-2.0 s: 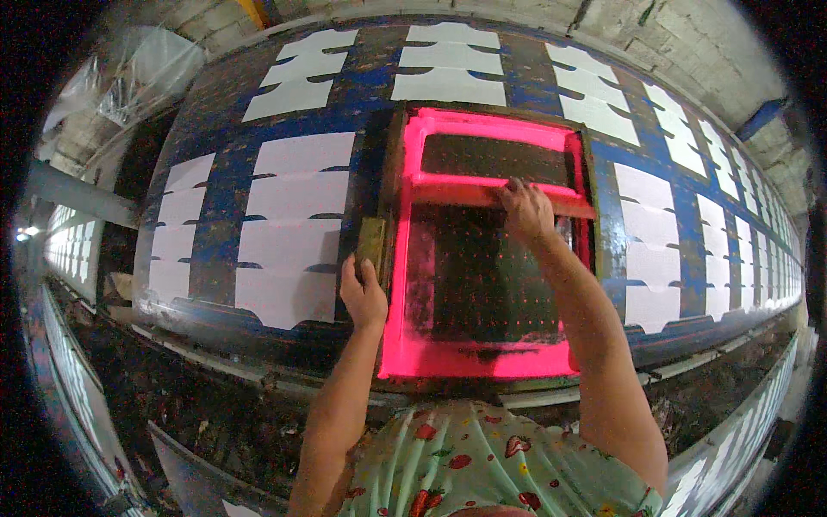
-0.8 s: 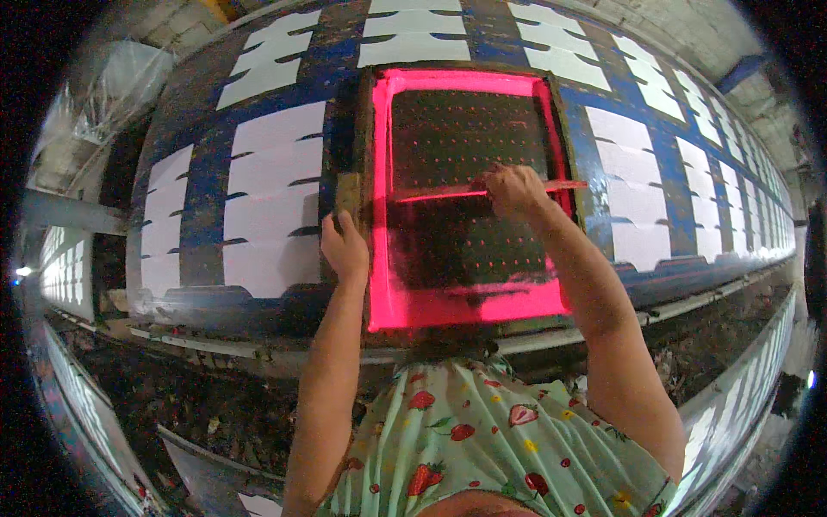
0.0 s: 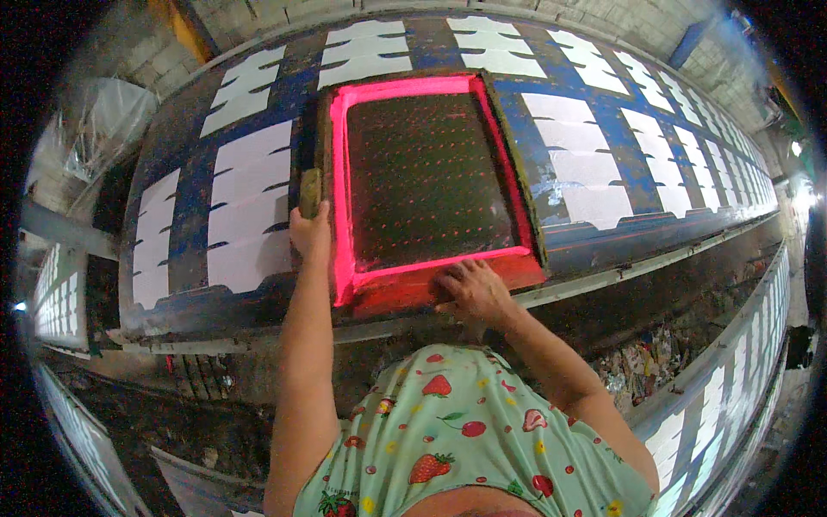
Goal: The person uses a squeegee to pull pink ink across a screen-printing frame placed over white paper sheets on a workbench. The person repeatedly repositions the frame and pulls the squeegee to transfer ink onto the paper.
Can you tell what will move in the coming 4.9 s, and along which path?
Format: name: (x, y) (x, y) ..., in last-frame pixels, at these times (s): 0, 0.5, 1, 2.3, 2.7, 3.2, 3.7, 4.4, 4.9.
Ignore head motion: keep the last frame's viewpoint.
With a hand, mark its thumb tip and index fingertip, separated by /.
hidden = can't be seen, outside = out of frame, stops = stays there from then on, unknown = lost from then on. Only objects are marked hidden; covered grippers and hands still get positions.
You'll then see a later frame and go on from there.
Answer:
wooden screen-printing frame with pink ink: (426, 182) (426, 182) (422, 183) (559, 167) (567, 167) stops
red ink-stained squeegee: (448, 284) (442, 287) (443, 291) (598, 256) (606, 253) (610, 243) (613, 252) (575, 137) (555, 91)
left hand: (325, 202)/(300, 207) (314, 206)/(297, 210) (316, 213)/(293, 222) (506, 179)/(485, 179) (512, 180)/(495, 183) (517, 177)/(488, 187) (510, 174)/(492, 167) (508, 183)/(489, 180) (507, 188)/(492, 189)
right hand: (442, 305)/(440, 277) (536, 256)/(536, 244) (538, 246)/(533, 244) (641, 228)/(636, 225) (647, 235)/(648, 220) (624, 252)/(612, 236) (622, 259)/(610, 242) (579, 142)/(568, 133) (559, 92)/(547, 86)

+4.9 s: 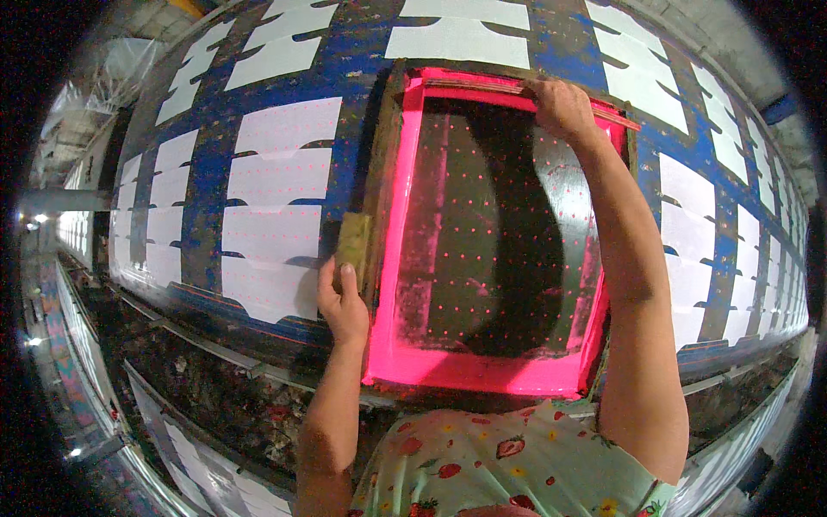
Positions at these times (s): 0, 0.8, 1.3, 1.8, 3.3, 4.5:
wooden screen-printing frame with pink ink: (498, 225) (498, 225) (498, 225) (498, 225) (595, 234) (652, 256)
red ink-stained squeegee: (530, 98) (520, 282) (491, 382) (491, 397) (606, 384) (665, 382)
left hand: (347, 264)/(341, 253) (352, 248)/(345, 236) (372, 238)/(345, 224) (360, 238)/(342, 233) (482, 248)/(464, 235) (597, 274)/(583, 269)
right hand: (540, 101)/(524, 87) (525, 288)/(513, 273) (483, 389)/(488, 374) (561, 398)/(573, 382) (671, 348)/(669, 337) (666, 395)/(669, 381)

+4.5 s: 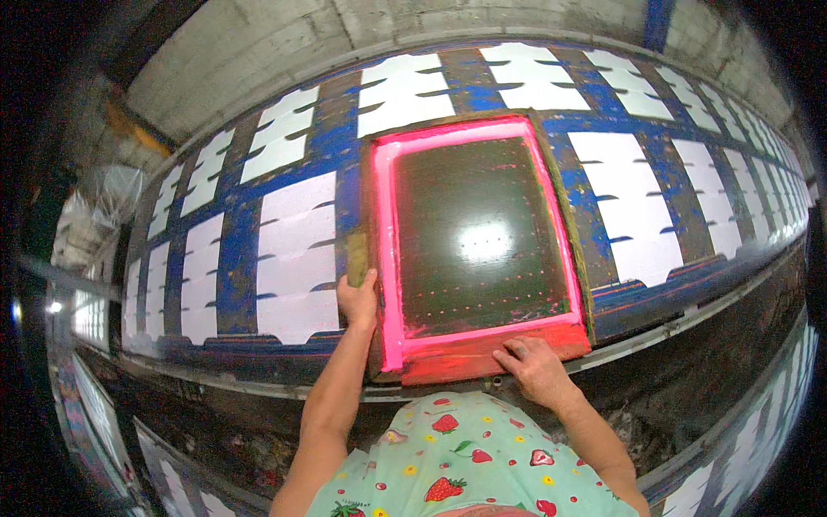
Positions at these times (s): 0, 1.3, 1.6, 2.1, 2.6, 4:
red ink-stained squeegee: (496, 354) (480, 238) (465, 165) (457, 132) (472, 183) (496, 349)
left hand: (373, 270)/(364, 271) (362, 274)/(352, 268) (359, 281)/(350, 276) (358, 284)/(351, 278) (359, 277)/(353, 274) (361, 266)/(349, 266)
right hand: (514, 371)/(501, 351) (487, 243)/(473, 231) (470, 170)/(456, 162) (461, 134)/(450, 129) (475, 189)/(466, 182) (584, 317)/(585, 301)

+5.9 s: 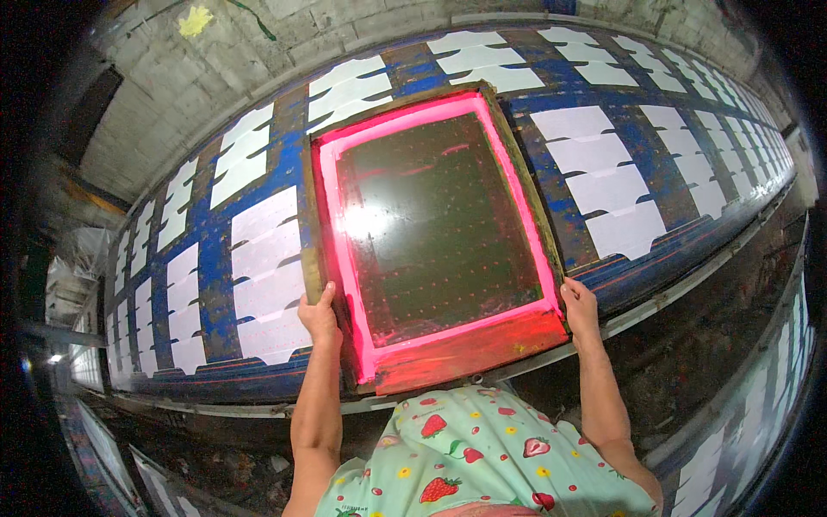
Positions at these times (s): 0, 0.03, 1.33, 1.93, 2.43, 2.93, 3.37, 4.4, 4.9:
red ink-stained squeegee: (473, 350) (475, 350) (475, 344) (440, 219) (411, 131) (419, 141) (451, 246) (464, 338) (464, 338)
left hand: (330, 284)/(321, 282) (333, 284)/(324, 281) (336, 273)/(323, 265) (327, 282)/(321, 273) (323, 291)/(319, 283) (324, 290)/(320, 283) (311, 283)/(286, 278) unknown
right hand: (561, 286)/(563, 279) (563, 286)/(564, 279) (491, 355)/(468, 337) (449, 223)/(432, 213) (422, 129)/(404, 127) (425, 140)/(412, 139) (460, 246)/(443, 243) (519, 355)/(517, 334) (588, 329)/(588, 314)

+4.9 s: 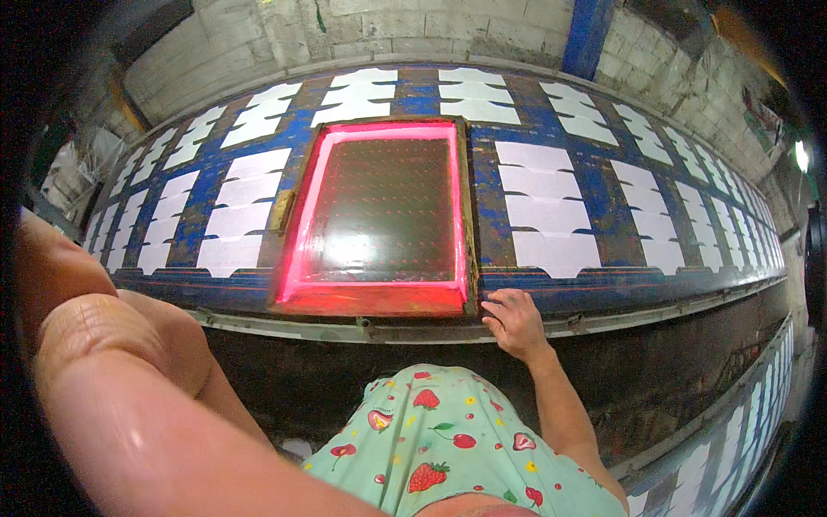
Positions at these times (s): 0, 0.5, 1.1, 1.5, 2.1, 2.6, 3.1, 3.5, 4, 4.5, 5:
wooden screen-printing frame with pink ink: (382, 211) (382, 211) (383, 217) (395, 208) (513, 209) (538, 216) stops
red ink-stained squeegee: (372, 300) (372, 300) (381, 316) (392, 303) (537, 301) (566, 305) (572, 299) (571, 285) (567, 275) (544, 167) (535, 140)
right hand: (485, 322)/(486, 306) (487, 299)/(489, 286) (482, 293)/(481, 297) (494, 275)/(497, 272) (603, 273)/(602, 273) (622, 284)/(619, 282) (586, 312)/(577, 295) (580, 292)/(566, 282) (575, 281)/(560, 264) (544, 172)/(535, 165) (537, 140)/(528, 136)

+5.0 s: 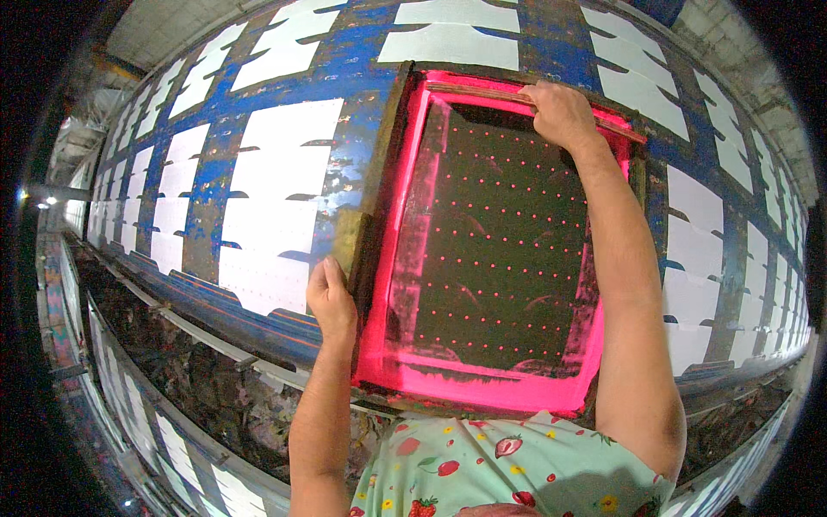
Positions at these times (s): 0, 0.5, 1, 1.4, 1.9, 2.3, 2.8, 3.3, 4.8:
wooden screen-printing frame with pink ink: (500, 233) (500, 233) (500, 233) (500, 233) (549, 234) (648, 269) (672, 279) stops
red ink-stained squeegee: (535, 105) (527, 226) (486, 386) (462, 392) (534, 395) (634, 396) (657, 397) (658, 389) (711, 201)
left hand: (328, 259)/(339, 279) (332, 246)/(346, 253) (373, 249)/(354, 238) (366, 243)/(356, 230) (405, 233)/(383, 211) (573, 290)/(557, 274) (608, 296)/(593, 281) (618, 296)/(601, 286) (600, 307)/(588, 288)
right hand: (540, 106)/(526, 94) (529, 228)/(519, 219) (478, 397)/(476, 377) (538, 392)/(557, 378) (621, 363)/(639, 346) (689, 368)/(704, 352) (704, 371)/(717, 357) (669, 410)/(672, 394) (702, 196)/(694, 181)

